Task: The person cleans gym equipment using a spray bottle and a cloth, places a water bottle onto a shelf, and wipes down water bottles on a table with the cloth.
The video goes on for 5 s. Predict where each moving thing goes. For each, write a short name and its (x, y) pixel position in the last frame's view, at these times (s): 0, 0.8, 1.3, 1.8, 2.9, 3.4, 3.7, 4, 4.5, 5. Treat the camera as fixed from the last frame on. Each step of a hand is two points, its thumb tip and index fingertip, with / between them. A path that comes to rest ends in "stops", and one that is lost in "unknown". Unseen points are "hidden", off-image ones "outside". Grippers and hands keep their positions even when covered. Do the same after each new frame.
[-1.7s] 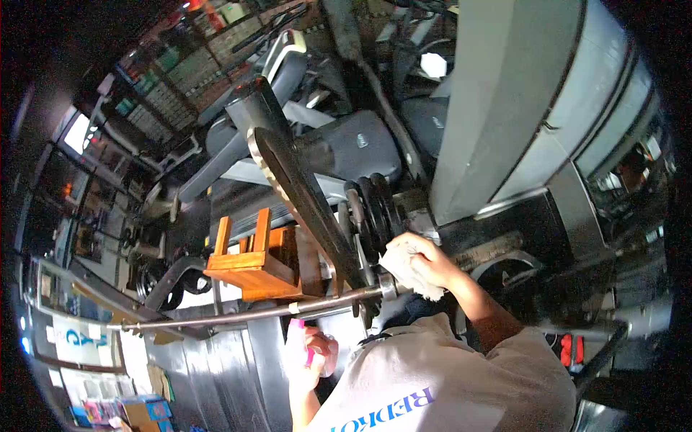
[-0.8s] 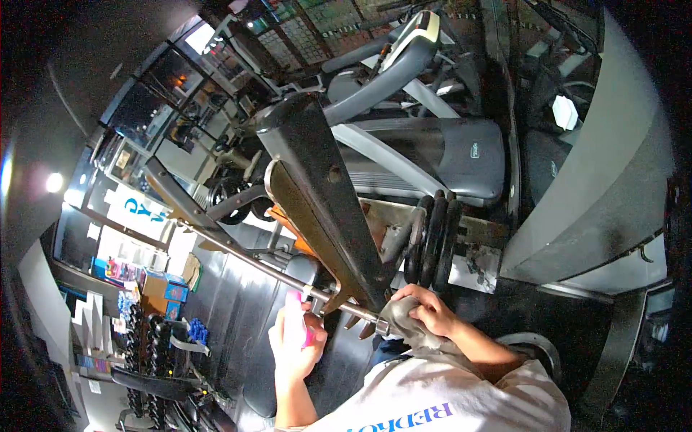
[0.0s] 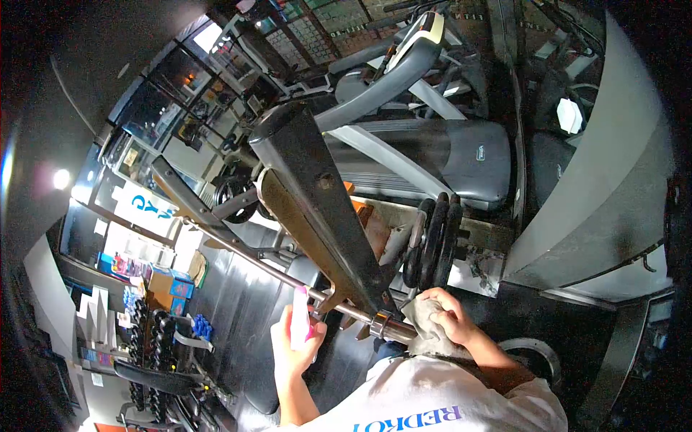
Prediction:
spray bottle with pink nozzle: (303, 322) (331, 340) (318, 340) (319, 344) (316, 332) (321, 339) (317, 341) (320, 339) stops
grey cleaning cloth: (427, 327) (413, 317) (378, 192) (323, 241) (404, 261) (328, 206) (322, 256) (341, 261) (362, 289) (356, 231)
left hand: (322, 321)/(308, 307) (343, 348)/(335, 332) (336, 344)/(327, 327) (333, 348)/(328, 330) (330, 332)/(319, 314) (335, 337)/(314, 309) (332, 338)/(312, 313) (337, 336)/(330, 326) (338, 337)/(330, 322) (337, 336)/(334, 333)
right hand: (432, 315)/(420, 298) (418, 315)/(413, 287) (388, 201)/(396, 150) (329, 243)/(315, 240) (408, 267)/(410, 242) (333, 208)/(329, 170) (334, 266)/(324, 259) (346, 263)/(338, 257) (376, 290)/(363, 287) (361, 237)/(366, 220)

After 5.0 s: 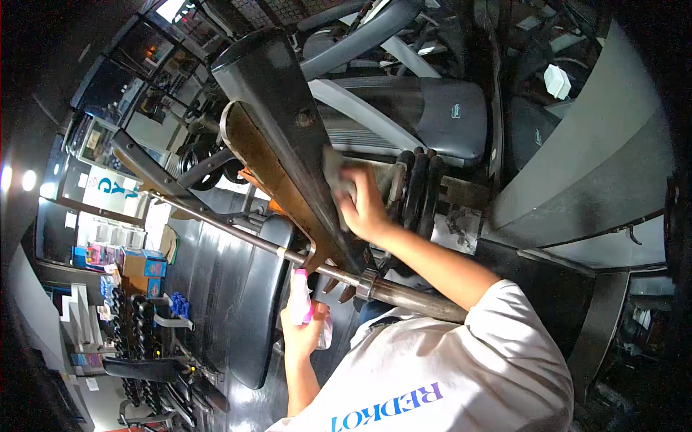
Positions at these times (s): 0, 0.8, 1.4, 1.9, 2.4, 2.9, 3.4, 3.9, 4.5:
spray bottle with pink nozzle: (306, 303) (309, 302) (312, 299) (314, 297) (317, 296) stops
grey cleaning cloth: (336, 180) (295, 104) (345, 186) (326, 134) (298, 161) (331, 240) (323, 227) (338, 184) (356, 200)
left hand: (322, 303)/(319, 299) (324, 301)/(313, 291) (332, 300)/(295, 269) (332, 300)/(297, 268) (334, 301)/(294, 267) (332, 302)/(309, 267) (335, 299)/(302, 267) (339, 299)/(295, 268) (338, 300)/(290, 269)
right hand: (343, 188)/(348, 167) (314, 122)/(298, 97) (356, 168)/(350, 145) (319, 139)/(338, 96) (314, 197)/(287, 165) (343, 257)/(324, 250) (336, 237)/(319, 233) (337, 205)/(342, 178) (355, 211)/(362, 183)

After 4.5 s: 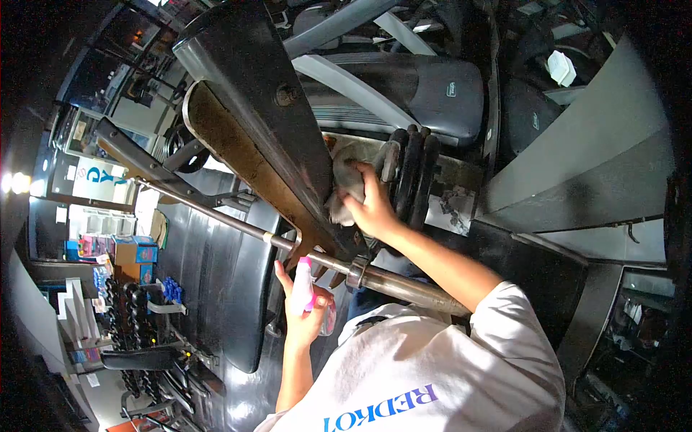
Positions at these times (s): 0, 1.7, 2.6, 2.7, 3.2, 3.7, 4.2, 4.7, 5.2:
spray bottle with pink nozzle: (308, 292) (327, 308) (327, 315) (322, 323) (317, 332) (317, 334) (319, 327) (312, 332) (295, 339)
grey cleaning cloth: (346, 184) (366, 221) (366, 256) (366, 259) (366, 271) (371, 235) (366, 266) (362, 293) (339, 335)
left hand: (327, 294)/(276, 260) (334, 317)/(330, 303) (336, 324)/(336, 310) (330, 331)/(330, 317) (325, 340)/(324, 328) (326, 342)/(324, 330) (326, 335)/(325, 324) (319, 340)/(318, 329) (302, 349)/(305, 337)
right hand: (345, 195)/(352, 166) (368, 251)/(363, 233) (361, 257)/(369, 248) (359, 254)/(366, 245) (365, 272)/(368, 271) (369, 240)/(375, 230) (362, 269)/(368, 261) (362, 284)/(366, 280) (347, 335)/(348, 328)

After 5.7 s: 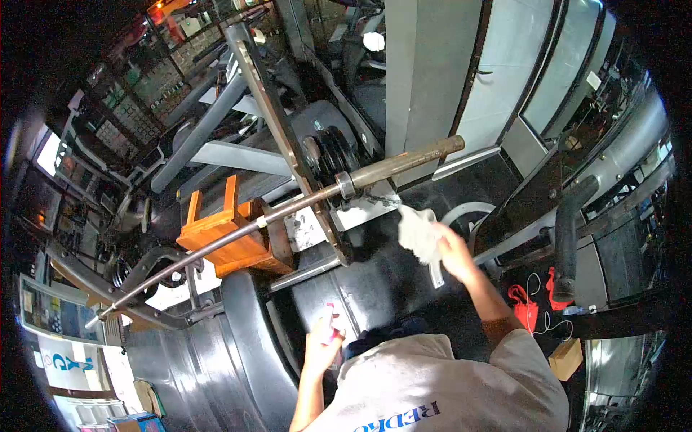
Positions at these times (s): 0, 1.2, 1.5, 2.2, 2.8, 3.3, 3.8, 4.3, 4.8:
spray bottle with pink nozzle: (329, 327) (292, 407) outside outside outside outside hidden hidden outside
grey cleaning cloth: (419, 234) (331, 315) (313, 387) outside outside outside hidden outside outside
left hand: (343, 331)/(335, 311) (303, 401)/(293, 397) outside outside outside outside unknown
right hand: (439, 237)/(432, 223) (323, 309)/(311, 301) (315, 398)/(299, 409) outside outside outside unknown

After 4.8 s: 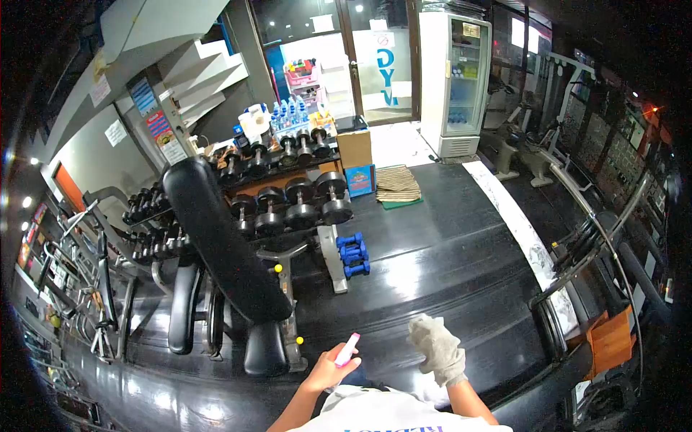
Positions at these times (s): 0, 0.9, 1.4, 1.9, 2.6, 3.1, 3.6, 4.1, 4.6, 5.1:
spray bottle with pink nozzle: (346, 352) (385, 185) (418, 138) (421, 123) (413, 98) (401, 85) (373, 67) (355, 71) (332, 73) (305, 77)
grey cleaning cloth: (437, 348) (438, 214) (454, 151) (449, 128) (445, 107) (422, 81) (398, 79) (373, 73) (340, 75) (309, 77)
left hand: (360, 358)/(355, 349) (393, 207)/(389, 204) (424, 158)/(418, 159) (426, 139)/(422, 141) (418, 110)/(414, 112) (405, 95)/(401, 97) (378, 76)/(374, 76) (358, 79)/(354, 82) (335, 80)/(330, 83) (307, 85)/(304, 87)
right hand: (420, 347)/(414, 326) (427, 217)/(423, 203) (447, 154)/(440, 143) (445, 131)/(442, 126) (438, 110)/(435, 106) (419, 84)/(414, 79) (396, 81)/(392, 79) (374, 75)/(369, 74) (341, 75)/(335, 74) (308, 79)/(303, 78)

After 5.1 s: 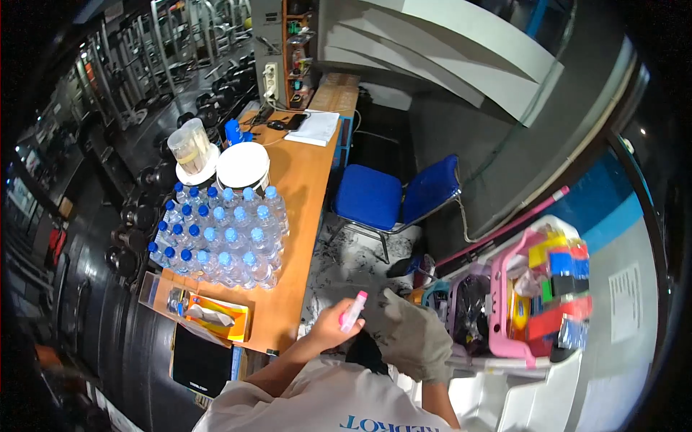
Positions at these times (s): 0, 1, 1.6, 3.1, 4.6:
spray bottle with pink nozzle: (351, 313) (314, 164) (293, 154) (273, 146) (273, 146)
grey cleaning cloth: (414, 336) (367, 181) (319, 148) (302, 154) (286, 147)
clear water bottle with light blue cap: (276, 208) (276, 208) (276, 208) (276, 208) (294, 189)
left hand: (363, 320)/(359, 304) (324, 182)/(309, 175) (302, 173)/(286, 169) (283, 192)/(266, 190) (302, 173)/(277, 182)
right hand: (403, 331)/(412, 309) (362, 185)/(354, 174) (315, 157)/(295, 155) (294, 170)/(285, 170) (278, 159)/(266, 158)

